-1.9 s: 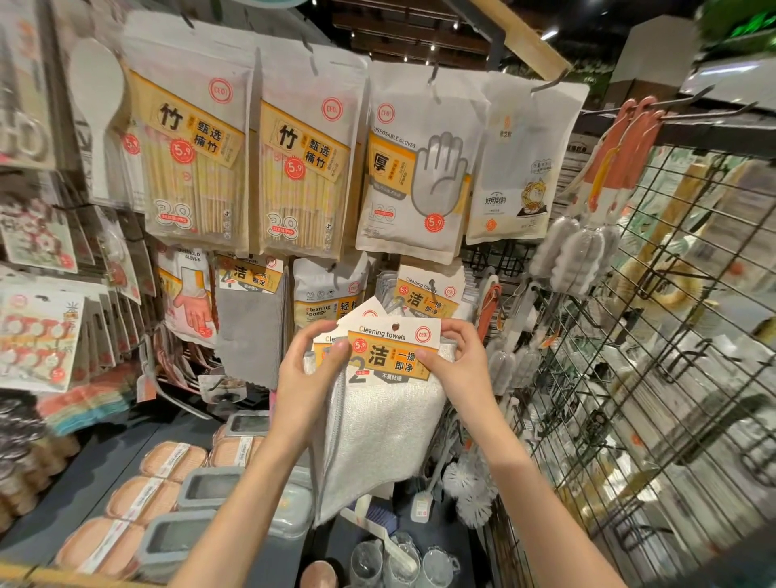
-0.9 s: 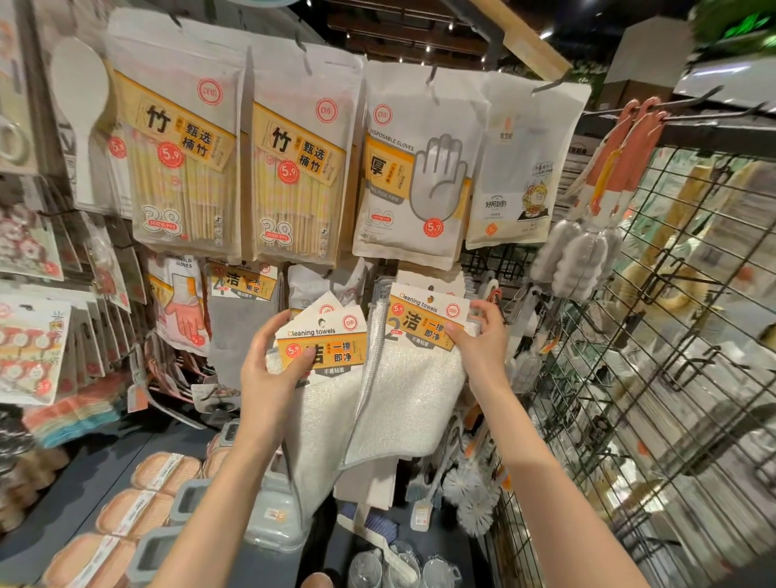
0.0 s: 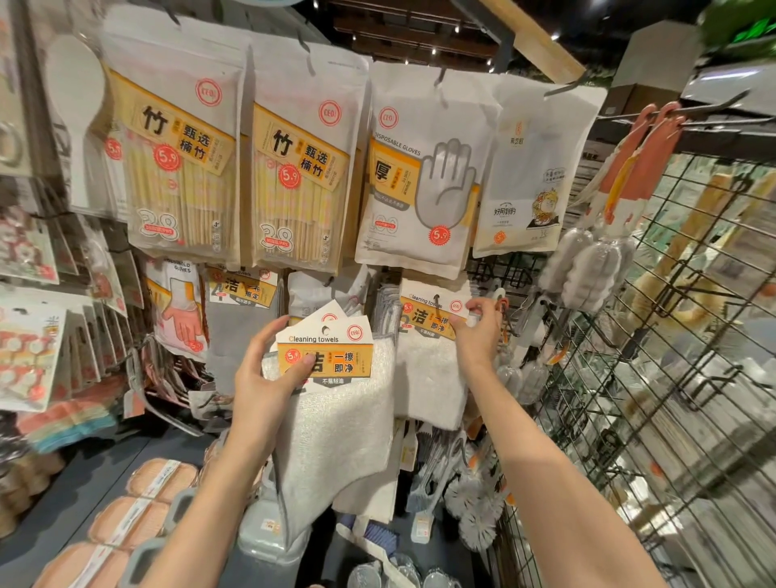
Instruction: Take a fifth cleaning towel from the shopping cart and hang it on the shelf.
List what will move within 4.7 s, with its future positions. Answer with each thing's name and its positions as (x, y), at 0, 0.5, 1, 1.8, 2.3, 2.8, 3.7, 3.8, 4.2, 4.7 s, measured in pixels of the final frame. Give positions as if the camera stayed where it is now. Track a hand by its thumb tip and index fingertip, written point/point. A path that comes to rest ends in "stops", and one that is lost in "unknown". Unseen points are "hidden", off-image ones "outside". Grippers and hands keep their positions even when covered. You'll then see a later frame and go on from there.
white cleaning towel pack: (432, 354) (433, 348) (440, 344) (440, 315) (440, 315) (440, 315) hidden hidden hidden hidden
white cleaning towel pack: (336, 412) (347, 414) (360, 434) (386, 446) (383, 444) (422, 413) (422, 362) (421, 361) (424, 355) (426, 353)
white cleaning towel pack: hidden hidden hidden hidden hidden (339, 407) (318, 397) (319, 395) (324, 395) (331, 409)
left hand: (314, 354)/(290, 315) (323, 355)/(311, 329) (331, 375)/(324, 346) (363, 385)/(342, 342) (355, 377)/(341, 352) (329, 373)/(313, 335) (300, 352)/(280, 337) (299, 351)/(280, 337) (304, 351)/(290, 335) (316, 363)/(305, 346)
right hand: (451, 316)/(463, 306) (451, 316)/(460, 305) (451, 327)/(464, 319) (414, 379)/(440, 346) (420, 376)/(446, 353) (458, 353)/(483, 334) (451, 320)/(472, 305) (447, 319)/(470, 304) (447, 310)/(470, 299) (445, 311)/(468, 306)

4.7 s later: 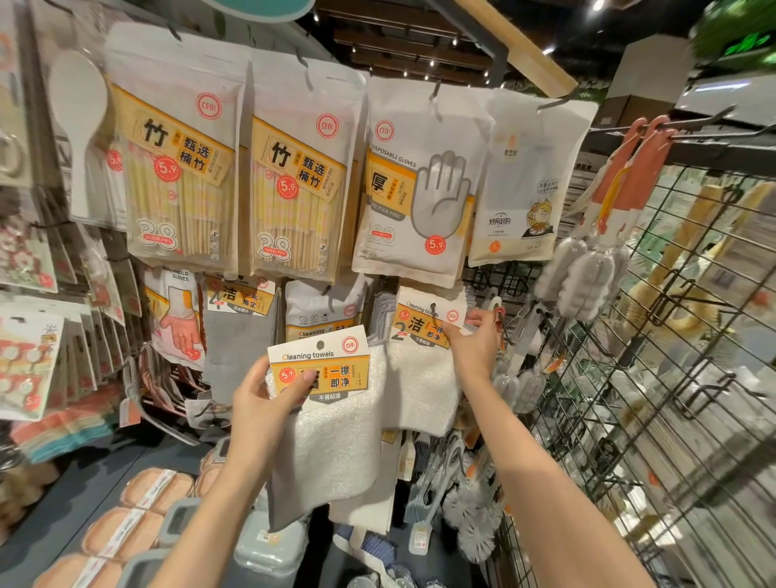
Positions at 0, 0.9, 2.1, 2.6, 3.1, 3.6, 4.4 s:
white cleaning towel pack: (423, 361) (431, 318) hidden hidden hidden hidden hidden
white cleaning towel pack: (327, 418) (383, 436) (422, 375) (422, 360) (421, 360) (426, 368) (457, 419)
left hand: (312, 372)/(301, 356) (375, 378)/(366, 360) (412, 359)/(403, 319) (414, 356)/(408, 307) (413, 354)/(404, 307) (398, 386)/(401, 346) outside
right hand: (441, 320)/(465, 315) (409, 375)/(425, 336) (450, 332)/(467, 310) (448, 320)/(458, 305) (442, 331)/(460, 306) (451, 375)/(464, 351) outside

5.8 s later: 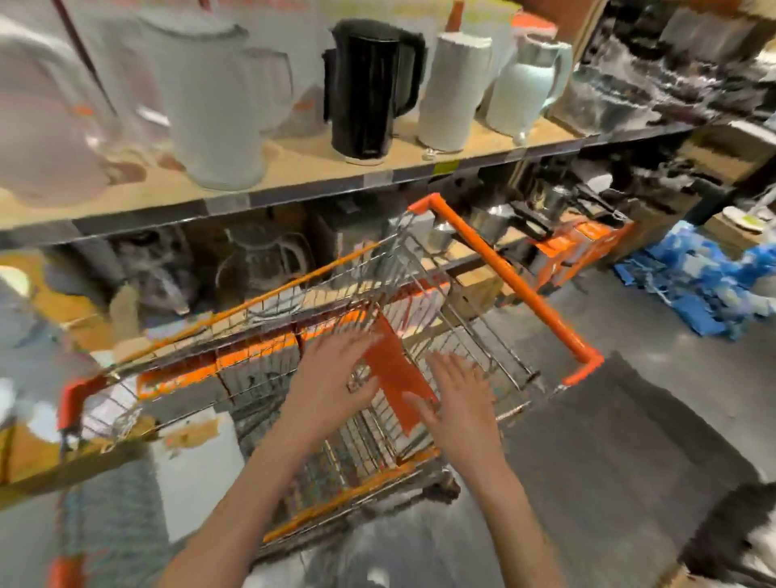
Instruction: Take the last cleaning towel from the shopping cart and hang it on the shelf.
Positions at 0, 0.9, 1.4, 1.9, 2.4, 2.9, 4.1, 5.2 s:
white cleaning towel pack: (198, 470) (198, 470) (198, 470) (200, 473) (199, 472) (194, 470) (170, 248) (682, 499)
left hand: (381, 378)/(383, 333) (215, 439)/(191, 410) (205, 455)/(182, 435) (209, 462)/(176, 441) (209, 463)/(175, 446) (206, 460)/(176, 444) (165, 257)/(123, 213) (662, 429)/(738, 338)
right hand: (406, 390)/(424, 351) (234, 409)/(233, 381) (206, 431)/(208, 409) (203, 442)/(208, 413) (202, 444)/(205, 414) (198, 445)/(196, 413) (195, 241)/(185, 178) outside

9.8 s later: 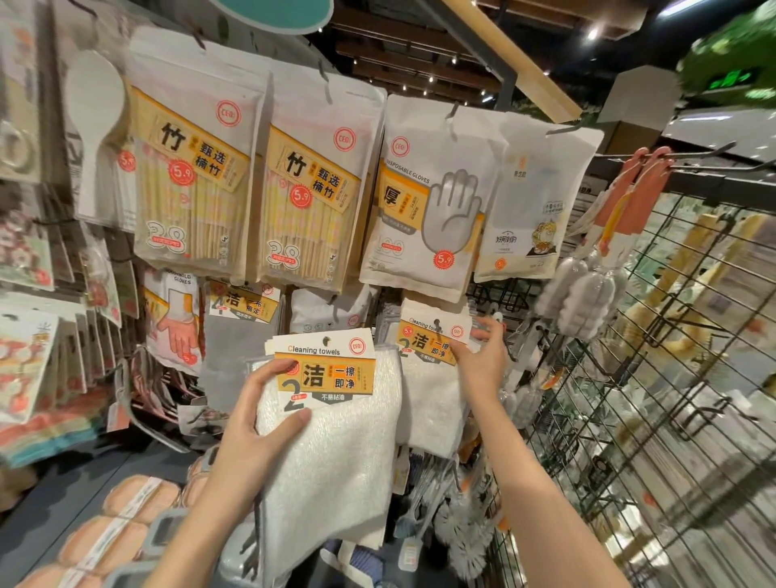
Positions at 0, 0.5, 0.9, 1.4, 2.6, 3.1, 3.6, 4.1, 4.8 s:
white cleaning towel pack: (430, 378) (435, 334) (435, 334) (435, 334) hidden hidden hidden hidden hidden
white cleaning towel pack: (327, 439) (333, 472) (336, 490) (349, 493) (417, 405) (424, 388) (427, 378) (437, 386) (439, 355)
white cleaning towel pack: hidden hidden hidden hidden (309, 426) (314, 426) (321, 432) (332, 437) (333, 459)
left hand: (313, 416)/(302, 361) (324, 421)/(312, 359) (330, 435)/(305, 362) (349, 436)/(317, 367) (295, 407)/(281, 376) (296, 407)/(285, 374) (303, 404)/(286, 357) (316, 409)/(276, 338) (323, 422)/(292, 351)
right hand: (452, 341)/(475, 319) (403, 337)/(404, 317) (375, 378)/(387, 349) (395, 368)/(397, 342) (454, 349)/(454, 333) (448, 334)/(457, 324) (445, 326)/(462, 319) (446, 337)/(459, 322) (381, 343)/(369, 332)

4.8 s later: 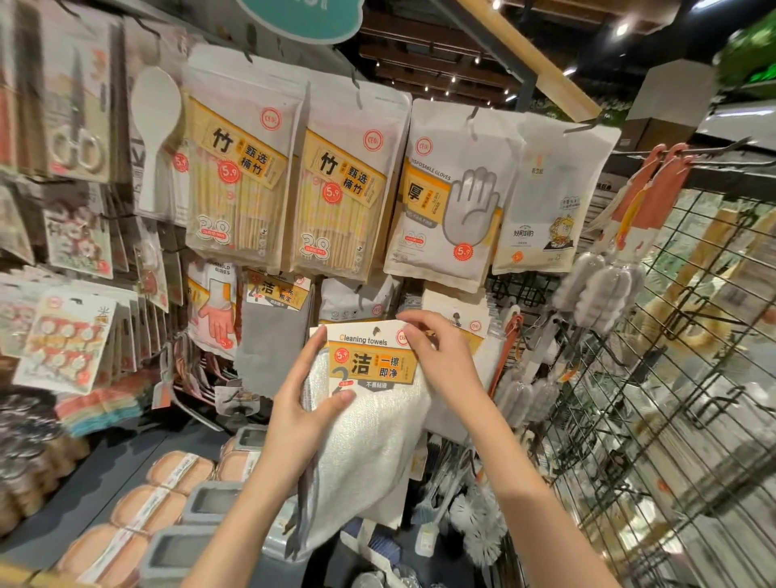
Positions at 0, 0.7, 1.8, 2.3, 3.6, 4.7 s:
white cleaning towel pack: (361, 424) (369, 428) (430, 387) (437, 370) (446, 362) (452, 318)
bunch of white cleaning towel packs: hidden (325, 346) (337, 403) (336, 405) (353, 408) (372, 428)
left hand: (353, 392)/(327, 327) (349, 383)/(330, 353) (324, 365)/(312, 355) (322, 367)/(311, 356) (333, 371)/(315, 330) (358, 375)/(334, 352)
right hand: (405, 325)/(394, 315) (405, 353)/(417, 338) (467, 339)/(473, 328) (467, 326)/(473, 318) (463, 326)/(469, 320) (420, 362)/(437, 345)

